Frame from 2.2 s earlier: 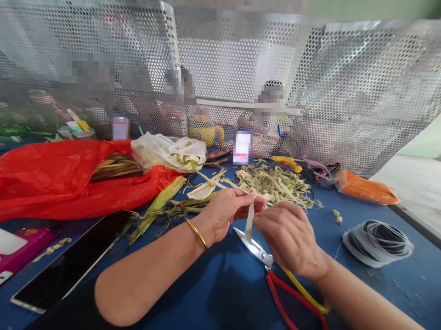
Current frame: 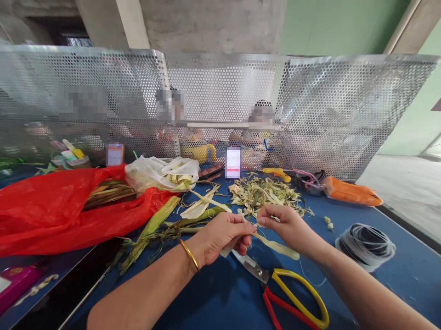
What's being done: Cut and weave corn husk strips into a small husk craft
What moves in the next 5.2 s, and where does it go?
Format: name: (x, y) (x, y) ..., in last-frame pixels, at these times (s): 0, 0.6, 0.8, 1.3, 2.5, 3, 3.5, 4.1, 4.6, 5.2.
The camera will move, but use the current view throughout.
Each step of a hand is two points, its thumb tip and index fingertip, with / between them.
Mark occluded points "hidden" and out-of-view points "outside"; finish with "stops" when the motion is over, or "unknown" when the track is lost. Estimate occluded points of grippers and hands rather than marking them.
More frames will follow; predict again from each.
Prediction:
pale woven corn husk craft: (254, 229) (250, 233) (254, 235) (253, 228) (245, 212) (244, 212) (244, 214) (250, 223) (258, 218) (260, 221)
left hand: (263, 227)/(252, 235) (271, 250)/(264, 256) (274, 253)/(266, 265) (255, 213)/(257, 234) (250, 215)/(252, 210) (253, 215)/(252, 213) (250, 209)/(246, 217) (258, 225)/(258, 237) (256, 218)/(258, 227) (262, 226)/(261, 236)
right hand: (257, 218)/(262, 227) (244, 228)/(250, 236) (247, 225)/(255, 235) (258, 215)/(249, 218) (239, 230)/(245, 242) (238, 236)/(251, 250) (254, 215)/(256, 224) (250, 220)/(250, 219) (258, 208)/(260, 218) (256, 212)/(263, 224)

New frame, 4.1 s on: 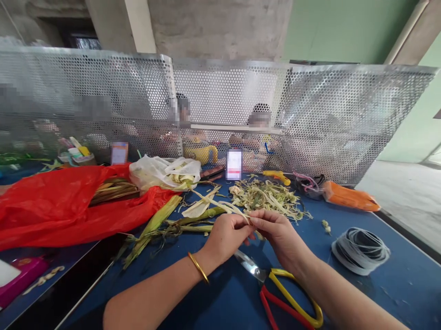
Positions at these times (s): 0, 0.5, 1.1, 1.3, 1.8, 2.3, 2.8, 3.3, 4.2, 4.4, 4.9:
pale woven corn husk craft: (249, 223) (257, 219) (258, 222) (255, 226) (254, 221) (252, 220) (245, 214) (242, 210) (253, 220) (258, 227) (250, 225)
left hand: (256, 225)/(257, 237) (255, 218)/(257, 227) (261, 226)/(259, 235) (265, 234)/(261, 246) (252, 214)/(251, 223) (253, 217)/(250, 226) (248, 208)/(243, 215) (242, 203)/(242, 207) (258, 233)/(262, 246) (263, 243)/(262, 256) (255, 221)/(256, 232)
right hand: (250, 220)/(250, 219) (258, 209)/(259, 218) (256, 213)/(261, 224) (253, 218)/(258, 227) (262, 218)/(264, 227) (261, 212)/(259, 216) (261, 220)/(249, 218) (260, 218)/(255, 218) (252, 217)/(255, 230) (253, 219)/(258, 225) (260, 222)/(261, 226)

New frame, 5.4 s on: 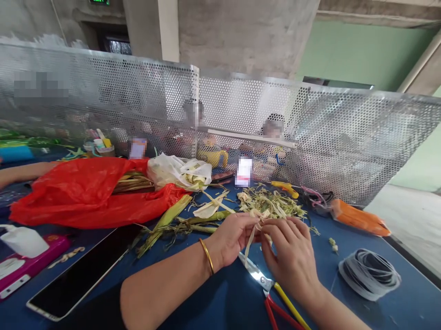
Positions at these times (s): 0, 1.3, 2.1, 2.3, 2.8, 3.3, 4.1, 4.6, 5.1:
pale woven corn husk craft: (256, 221) (255, 220) (264, 228) (265, 229) (263, 228) (260, 220) (262, 227) (264, 229) (274, 247)
left hand: (262, 220)/(265, 220) (263, 221)/(260, 219) (272, 231)/(268, 234) (275, 234)/(269, 235) (270, 230)/(262, 230) (255, 218)/(252, 218) (263, 227)/(263, 229) (270, 235)/(265, 246) (277, 256)/(277, 264)
right hand: (266, 233)/(260, 234) (256, 227)/(256, 229) (272, 220)/(269, 227) (271, 221)/(271, 231) (263, 224)/(265, 233) (273, 228)/(265, 213) (269, 231)/(274, 249) (262, 232)/(273, 242) (272, 219)/(278, 231)

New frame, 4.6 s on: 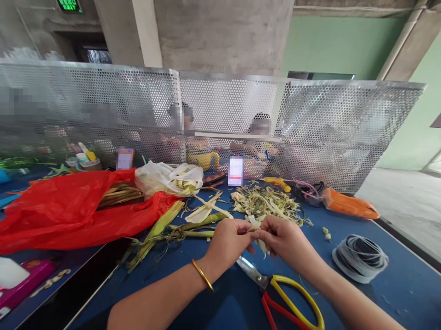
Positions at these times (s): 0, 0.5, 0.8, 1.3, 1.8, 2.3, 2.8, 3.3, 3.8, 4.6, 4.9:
pale woven corn husk craft: (255, 226) (265, 243) (266, 245) (260, 234) (260, 239) (251, 225) (248, 222) (245, 221) (246, 218) stops
left hand: (261, 233)/(257, 244) (268, 253)/(269, 261) (271, 254)/(272, 261) (269, 243)/(266, 247) (266, 248)/(262, 253) (265, 232)/(257, 242) (255, 227)/(256, 234) (256, 224)/(253, 230) (259, 223)/(257, 225) (252, 216)/(252, 220) (249, 210)/(250, 220)
right hand: (253, 230)/(264, 239) (262, 216)/(268, 228) (273, 203)/(275, 214) (272, 206)/(273, 216) (268, 207)/(271, 218) (260, 217)/(262, 213) (261, 219)/(263, 230) (260, 230)/(251, 223) (247, 240)/(244, 240) (238, 276)/(233, 260) (255, 223)/(256, 230)

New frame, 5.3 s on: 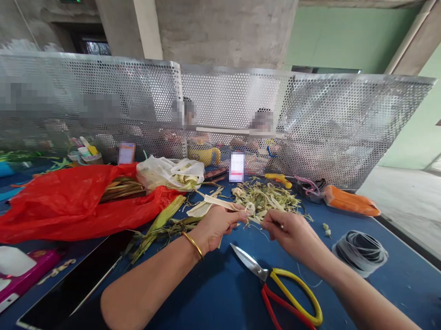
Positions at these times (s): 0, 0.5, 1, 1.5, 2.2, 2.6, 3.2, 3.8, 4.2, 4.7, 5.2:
pale woven corn husk craft: (248, 214) (248, 233) (261, 236) (253, 223) (255, 217) (252, 217) (246, 212) (249, 213) (259, 226) (257, 222) (257, 220)
left hand: (254, 215)/(248, 215) (266, 259)/(265, 256) (277, 248)/(273, 257) (259, 214)/(256, 231) (260, 220)/(257, 223) (262, 222)/(257, 222) (248, 205)/(251, 212) (255, 217)/(251, 217) (272, 237)/(262, 249) (268, 229)/(260, 242) (262, 228)/(259, 238)
right hand: (263, 223)/(269, 234) (247, 231)/(248, 232) (256, 219)/(262, 227) (260, 224)/(263, 234) (243, 247)/(238, 242) (246, 248)/(249, 257) (254, 220)/(256, 227) (260, 227)/(268, 237) (256, 222)/(258, 230) (259, 216)/(259, 231) (258, 213)/(261, 231)

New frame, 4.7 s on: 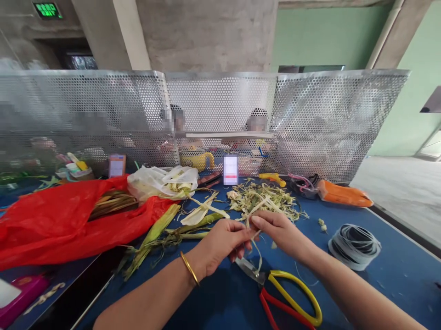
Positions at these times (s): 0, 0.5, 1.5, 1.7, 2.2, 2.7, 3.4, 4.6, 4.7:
pale woven corn husk craft: (249, 225) (249, 223) (234, 212) (234, 209) (233, 212) (238, 210) (242, 216) (234, 216) (234, 216)
left hand: (260, 231)/(254, 245) (254, 231)/(252, 241) (240, 208)/(243, 216) (237, 205)/(242, 212) (236, 211)/(242, 212) (246, 213)/(245, 215) (243, 214)/(244, 217) (239, 213)/(233, 213) (242, 214)/(236, 214)
right hand: (250, 219)/(252, 234) (250, 216)/(255, 233) (245, 221)/(239, 221) (245, 223)/(237, 221) (244, 222)/(236, 220) (231, 241)/(223, 237) (243, 215)/(245, 218) (238, 232)/(228, 230) (236, 230)/(229, 230)

